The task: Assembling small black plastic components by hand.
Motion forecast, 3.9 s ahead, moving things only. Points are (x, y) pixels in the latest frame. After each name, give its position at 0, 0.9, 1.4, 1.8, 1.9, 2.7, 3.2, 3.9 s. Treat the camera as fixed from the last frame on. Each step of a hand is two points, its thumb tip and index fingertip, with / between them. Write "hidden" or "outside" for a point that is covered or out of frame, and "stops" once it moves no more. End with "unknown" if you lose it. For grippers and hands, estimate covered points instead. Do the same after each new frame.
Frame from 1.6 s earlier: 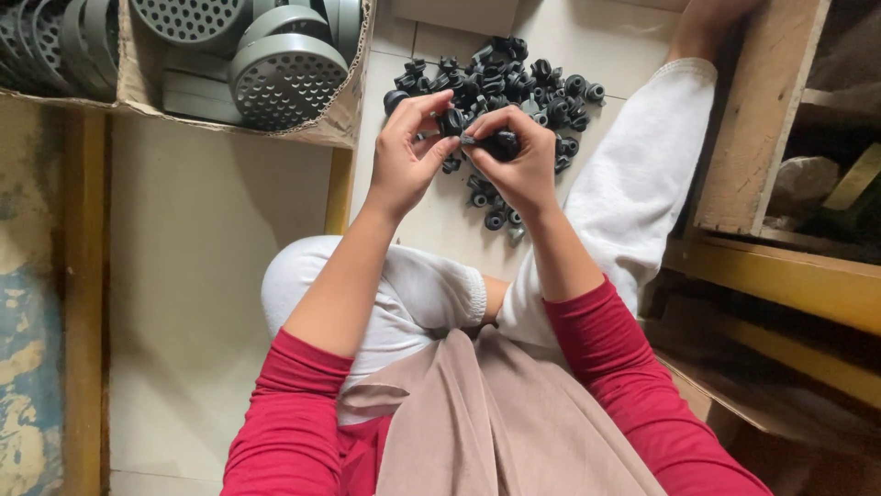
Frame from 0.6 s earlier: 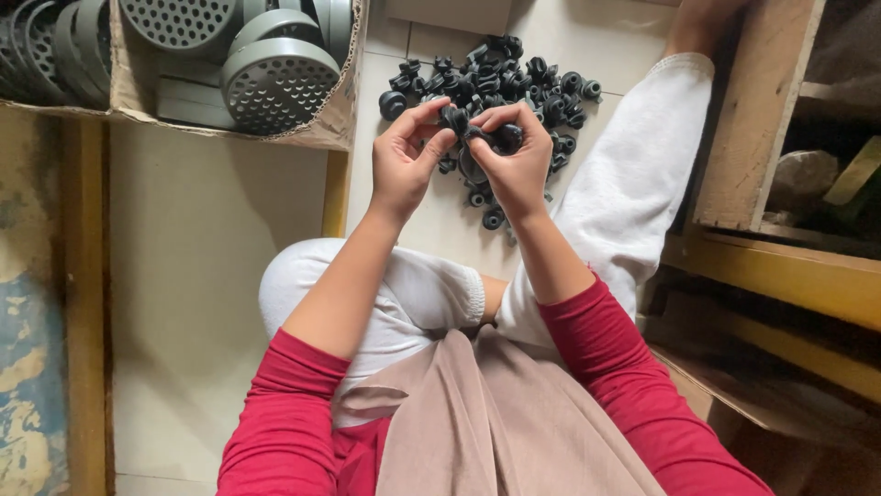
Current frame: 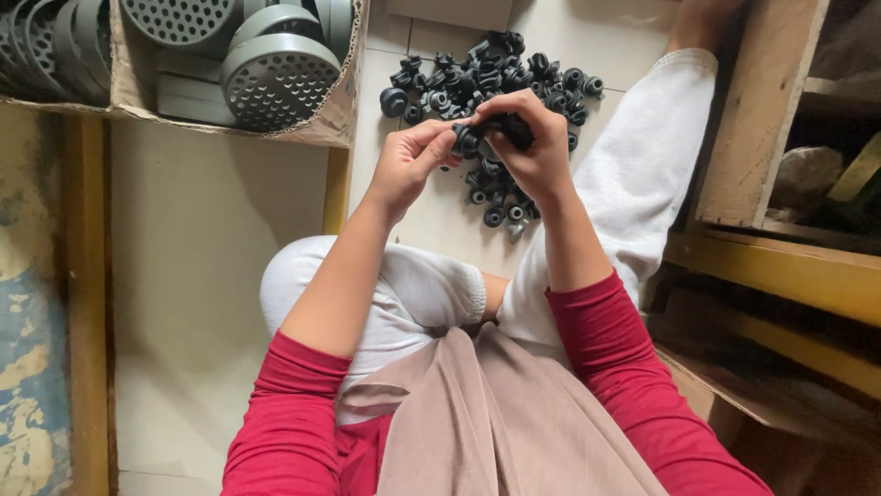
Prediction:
dark gray cloth: (509, 132) (498, 141) (486, 152) (468, 167) (464, 170) (478, 159) (475, 160) (494, 139)
small black plastic component: (465, 139) (458, 144) (452, 127) (450, 123) (448, 122) (460, 122) (453, 114) (459, 126)
left hand: (453, 140)/(469, 126) (444, 130)/(453, 147) (431, 124)/(439, 127) (437, 123)/(443, 111) (433, 121)/(438, 107) (465, 135)/(462, 118) (446, 129)/(439, 104) (447, 132)/(460, 108)
right hand: (490, 139)/(484, 112) (471, 134)/(478, 119) (487, 131)/(495, 105) (464, 130)/(480, 123) (459, 134)/(476, 128) (477, 120)/(500, 123) (465, 131)/(489, 130) (490, 116)/(518, 111)

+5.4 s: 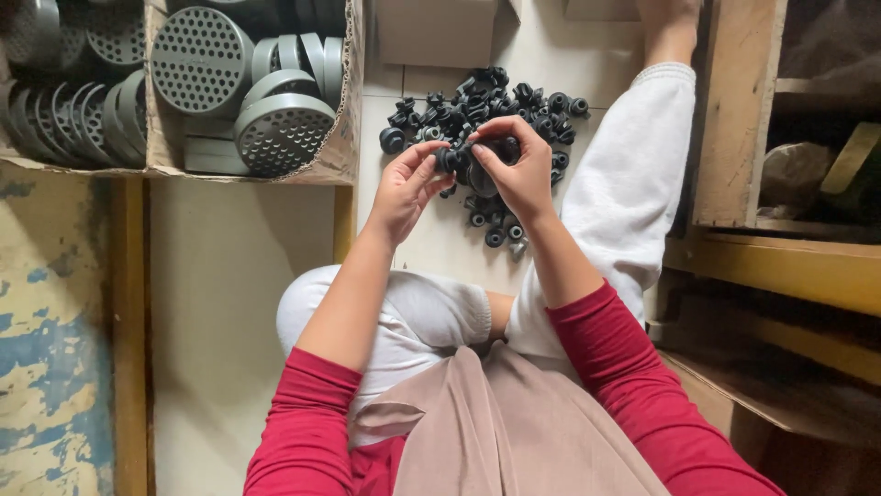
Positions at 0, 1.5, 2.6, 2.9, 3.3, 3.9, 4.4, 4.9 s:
dark gray cloth: (490, 163) (483, 107) (483, 183) (460, 200) (468, 185) (486, 168) (486, 177) (481, 177)
small black plastic component: hidden (421, 169) (426, 173) (434, 160) (447, 160) (449, 155) (449, 173) (444, 173)
left hand: (432, 156)/(445, 143) (433, 182)/(419, 155) (450, 175)/(435, 177) (450, 167)/(431, 145) (443, 176)/(446, 139) (454, 169)/(448, 138) (457, 184)/(455, 153) (452, 183)/(452, 151)
right hand: (470, 147)/(475, 134) (511, 58)/(499, 74) (488, 157)/(492, 143) (461, 190)/(462, 165) (466, 166)/(464, 148) (466, 160)/(458, 154) (469, 165)/(459, 168) (459, 174)/(459, 168)

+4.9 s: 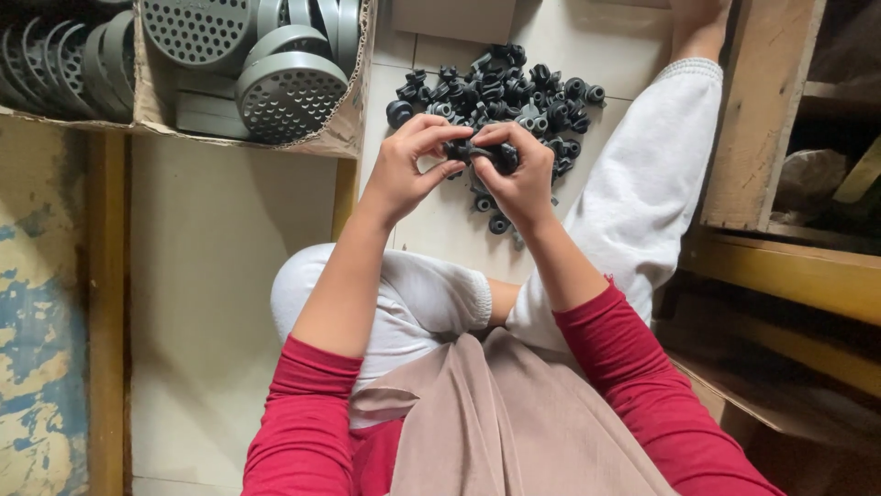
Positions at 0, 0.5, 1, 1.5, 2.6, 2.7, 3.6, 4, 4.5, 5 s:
dark gray cloth: (498, 157) (500, 188) (507, 187) (507, 185) (485, 164) (486, 167) (498, 168) (511, 151) (510, 154) (506, 164)
small black plastic component: (458, 150) (471, 168) (481, 160) (479, 157) (462, 132) (460, 132) (469, 145) (471, 141) (473, 145) (480, 148)
left hand: (466, 162)/(469, 127) (475, 185)/(482, 153) (483, 173)/(485, 139) (487, 170)/(490, 133) (462, 144)/(462, 111) (456, 139)/(458, 109) (466, 154)/(473, 116) (460, 147)/(472, 112) (465, 152)/(478, 127) (470, 154)/(484, 130)
right hand: (475, 153)/(476, 146) (489, 155)/(485, 150) (494, 152)/(490, 151) (495, 147)/(486, 151) (470, 145)/(481, 130) (471, 152)/(478, 135) (489, 148)/(493, 136) (501, 131)/(506, 120) (478, 150)/(482, 142) (491, 139)/(499, 129)

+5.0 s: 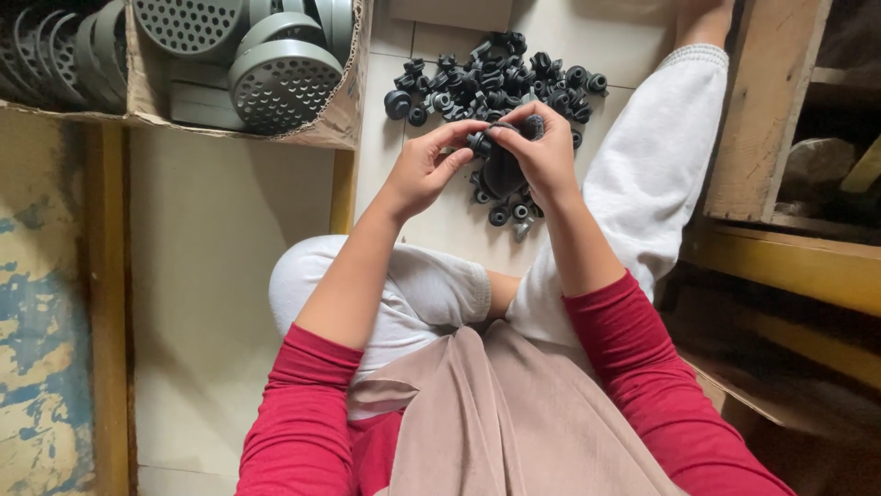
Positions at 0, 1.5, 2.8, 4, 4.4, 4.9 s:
small black plastic component: (479, 142) (471, 129) (470, 141) (476, 131) (468, 128) (461, 121)
left hand: (469, 148)/(483, 124) (465, 145)/(471, 114) (478, 161)/(474, 124) (467, 147)/(467, 126) (461, 145)/(458, 123) (449, 129)/(452, 105)
right hand: (490, 133)/(498, 122) (479, 128)/(485, 124) (489, 144)/(509, 110) (495, 130)/(514, 112) (487, 136)/(504, 125) (491, 127)/(514, 130)

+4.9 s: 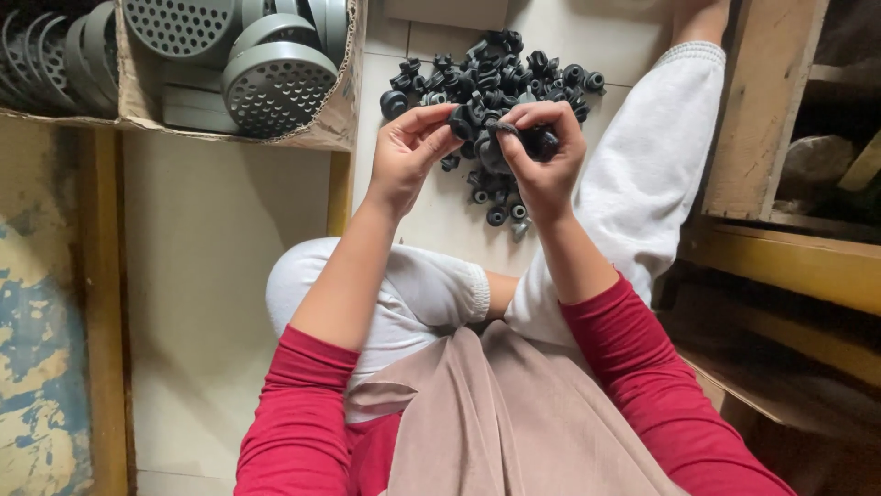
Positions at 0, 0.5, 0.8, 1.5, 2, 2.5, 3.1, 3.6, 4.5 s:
dark gray cloth: (512, 143) (502, 150) (502, 144) (497, 150) (483, 172) (503, 145) (496, 147) (466, 178) (538, 95)
small black plastic component: (463, 123) (465, 131) (444, 108) (460, 130) (450, 112) (460, 126) (459, 135) (454, 119) outside
left hand: (450, 130)/(453, 107) (455, 132)/(458, 113) (437, 124)/(434, 109) (458, 136)/(449, 122) (444, 125)/(436, 109) (445, 130)/(442, 119) (442, 132)/(445, 127) (440, 124)/(440, 114) outside
right hand: (492, 128)/(515, 131) (485, 145)/(491, 136) (486, 136)/(493, 124) (478, 141)/(484, 131) (470, 159)/(472, 150) (487, 131)/(493, 125) (469, 133)/(479, 130) (458, 142)/(461, 135) (564, 72)/(543, 68)

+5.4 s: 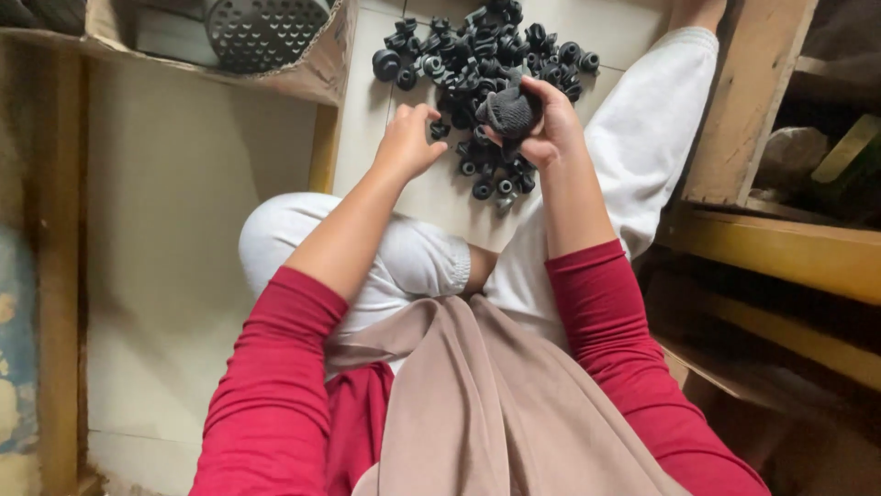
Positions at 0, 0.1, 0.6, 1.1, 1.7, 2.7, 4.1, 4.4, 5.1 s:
dark gray cloth: (512, 112) (508, 114) (493, 129) (490, 103) (496, 97) (490, 106) (484, 116) (487, 108) (485, 114)
small black plastic component: (439, 130) (443, 125) (451, 105) (462, 78) (468, 81) (467, 73) (464, 74) (463, 75) (468, 81)
left hand: (443, 148)/(435, 119) (444, 146)/(440, 117) (444, 139)/(445, 128) (460, 91)/(457, 57) (456, 79)/(461, 77) (459, 88)/(457, 47) (447, 71)/(459, 53) (447, 70)/(461, 57) (467, 92)/(460, 59)
right hand: (527, 77)/(519, 85) (529, 75)/(520, 82) (495, 105)/(509, 87) (486, 92)/(485, 72) (485, 92)/(477, 77) (493, 81)/(497, 69) (485, 95)/(478, 78) (479, 95)/(478, 81) (476, 86)/(478, 74)

